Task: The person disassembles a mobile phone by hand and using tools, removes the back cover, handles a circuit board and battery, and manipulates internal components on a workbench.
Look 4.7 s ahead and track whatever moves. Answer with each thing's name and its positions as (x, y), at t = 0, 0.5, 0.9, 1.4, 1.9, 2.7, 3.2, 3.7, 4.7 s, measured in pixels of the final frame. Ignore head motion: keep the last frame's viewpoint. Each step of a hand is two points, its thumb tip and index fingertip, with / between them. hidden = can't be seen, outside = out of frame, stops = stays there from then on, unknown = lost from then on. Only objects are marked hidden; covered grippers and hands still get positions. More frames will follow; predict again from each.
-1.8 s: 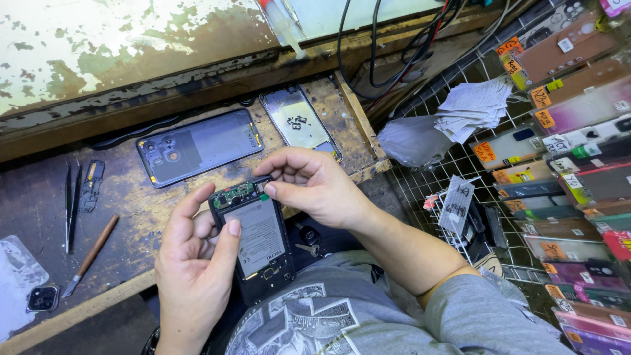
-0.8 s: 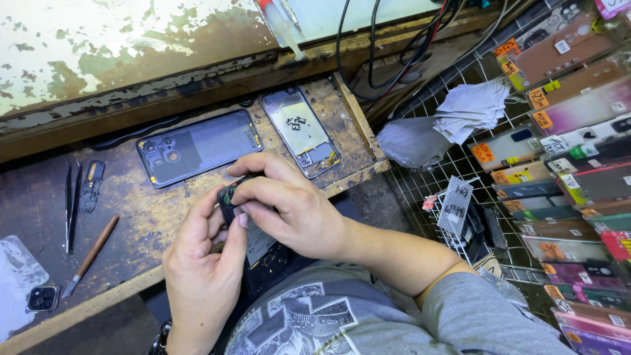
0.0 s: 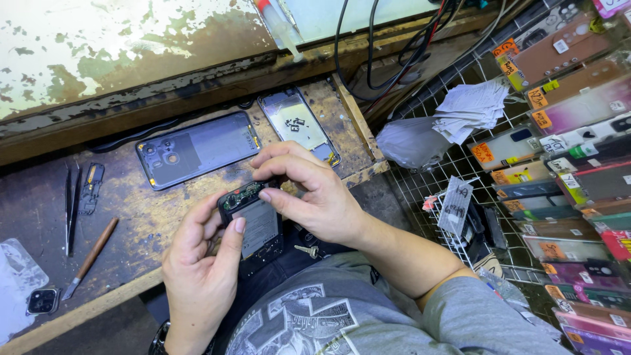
opened black phone with exposed battery: (256, 229) (256, 230) (257, 234) (260, 243) (263, 240) (269, 243) (271, 248) stops
small green circuit board: (242, 195) (243, 204) (239, 199) (237, 198) (242, 199) (258, 200) (258, 203) (262, 202) (263, 202)
left hand: (240, 224)/(224, 191) (241, 231)/(224, 200) (235, 230)/(220, 200) (234, 229)/(220, 198) (240, 229)/(224, 198) (256, 228)/(239, 198) (258, 228)/(243, 197) (261, 228)/(248, 199) (260, 230)/(249, 200)
right hand: (264, 196)/(258, 178) (268, 205)/(263, 187) (271, 204)/(262, 179) (272, 203)/(259, 177) (267, 207)/(256, 183) (257, 213)/(251, 193) stops

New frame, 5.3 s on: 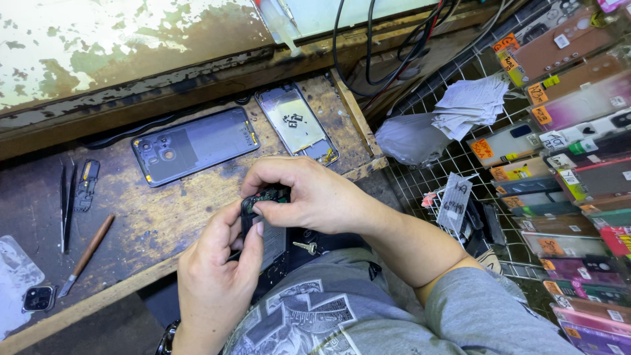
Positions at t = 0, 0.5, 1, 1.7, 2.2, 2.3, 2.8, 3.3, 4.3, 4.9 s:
opened black phone with exposed battery: (271, 242) (272, 241) (263, 243) (255, 241) (256, 237) (256, 238) (250, 227) (253, 242) (260, 246) (264, 250)
small green circuit board: (262, 196) (262, 197) (235, 201) (235, 197) (231, 195) (231, 196) (231, 191) (228, 200) (236, 206) (240, 201)
left hand: (260, 226)/(245, 199) (259, 227)/(247, 201) (243, 221)/(231, 194) (235, 221)/(223, 193) (236, 221)/(221, 192) (236, 220)/(221, 192) (233, 220)/(216, 192) (238, 226)/(223, 197) (248, 228)/(233, 201) (246, 228)/(233, 197)
right hand: (257, 212)/(251, 197) (257, 211)/(247, 196) (247, 210)/(239, 194) (246, 207)/(237, 185) (250, 209)/(244, 185) (249, 208)/(245, 186) (253, 196)/(249, 174) (245, 222)/(236, 206) (255, 221)/(247, 210) (265, 222)/(242, 212)

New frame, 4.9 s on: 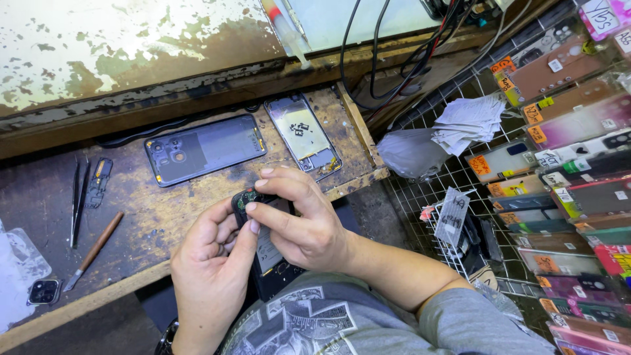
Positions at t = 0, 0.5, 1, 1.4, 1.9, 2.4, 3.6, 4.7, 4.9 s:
opened black phone with exposed battery: (268, 247) (271, 246) (266, 233) (264, 238) (266, 241) (268, 240) (266, 241) (258, 239) (259, 239)
small green circuit board: (248, 199) (246, 195) (251, 196) (256, 200) (260, 202) (263, 201) (258, 204) (246, 199) (249, 203)
right hand: (271, 221)/(250, 208) (258, 216)/(248, 202) (270, 199)/(262, 176) (258, 213)/(249, 189) (259, 214)/(251, 195) (261, 214)/(254, 200) (258, 215)/(249, 201) (255, 224)/(246, 209) (264, 228)/(250, 215)

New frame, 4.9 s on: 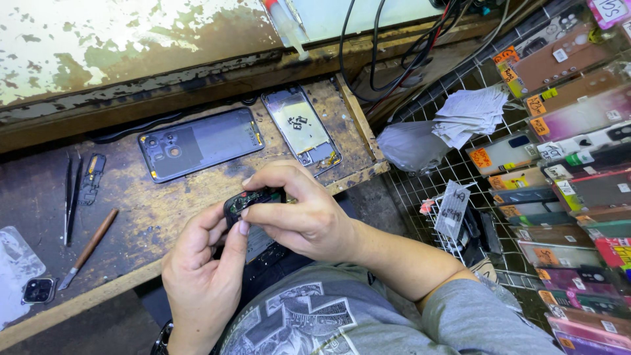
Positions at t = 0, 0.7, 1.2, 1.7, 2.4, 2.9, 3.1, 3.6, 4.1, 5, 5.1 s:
opened black phone with exposed battery: (257, 238) (265, 237) (267, 231) (266, 229) (273, 225) (272, 228) (269, 230) (257, 222) (195, 207) (204, 196) (205, 194)
small green circuit board: (246, 200) (255, 221) (256, 208) (257, 203) (260, 233) (263, 256) (261, 257) (277, 236) (294, 139) (214, 114) (212, 112)
left hand: (243, 227)/(234, 201) (254, 238)/(239, 212) (253, 231)/(240, 206) (251, 227)/(241, 201) (256, 239)/(246, 224) (258, 245)/(247, 227) (259, 248)/(246, 225) (245, 234)/(233, 209) (199, 172)/(196, 155) (238, 173)/(232, 163) (239, 172)/(235, 162)
right hand: (262, 226)/(248, 213) (272, 226)/(267, 224) (275, 206)/(272, 192) (274, 203)/(278, 196) (319, 255)/(302, 247) (294, 260)/(265, 242) (295, 262)/(262, 239) (300, 235)/(272, 207) (303, 148)/(296, 128) (236, 114)/(229, 107) (230, 114)/(223, 110)

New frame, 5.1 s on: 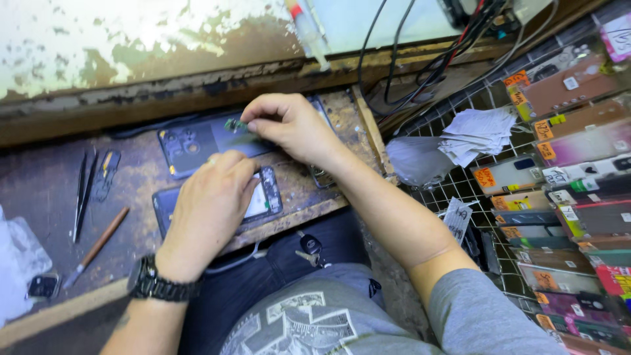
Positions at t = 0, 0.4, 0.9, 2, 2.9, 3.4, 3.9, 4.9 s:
small green circuit board: (236, 125) (236, 43) outside outside outside stops
left hand: (256, 183)/(252, 173) (253, 186)/(251, 174) (267, 217)/(256, 169) (272, 214)/(255, 172) (273, 214)/(258, 170) (216, 185)/(207, 162) (189, 182)/(181, 163) (114, 75)/(101, 68)
right hand: (250, 126)/(243, 122) (261, 54)/(257, 42) outside outside (322, 10)/(322, 3) (335, 99)/(334, 85) (311, 168)/(307, 155) (335, 9)/(336, 0)

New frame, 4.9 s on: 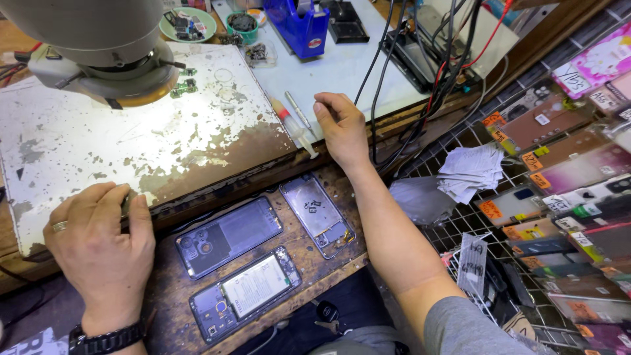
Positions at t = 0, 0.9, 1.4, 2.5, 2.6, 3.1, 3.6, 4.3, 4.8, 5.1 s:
left hand: (136, 203)/(125, 200) (136, 221)/(129, 212) (183, 266)/(158, 240) (218, 343)/(202, 312) (221, 348)/(200, 311) (219, 345)/(199, 313) (221, 344)/(196, 313) (221, 345)/(198, 312) (220, 350)/(202, 318) outside/(202, 325)
right hand: (317, 107)/(316, 100) (312, 124)/(312, 118) (313, 120)/(313, 113) (342, 147)/(335, 142) (306, 227)/(294, 214) (241, 307)/(222, 296) (245, 288)/(224, 293) (249, 280)/(225, 292) (272, 311)/(261, 296) (338, 265)/(335, 256)

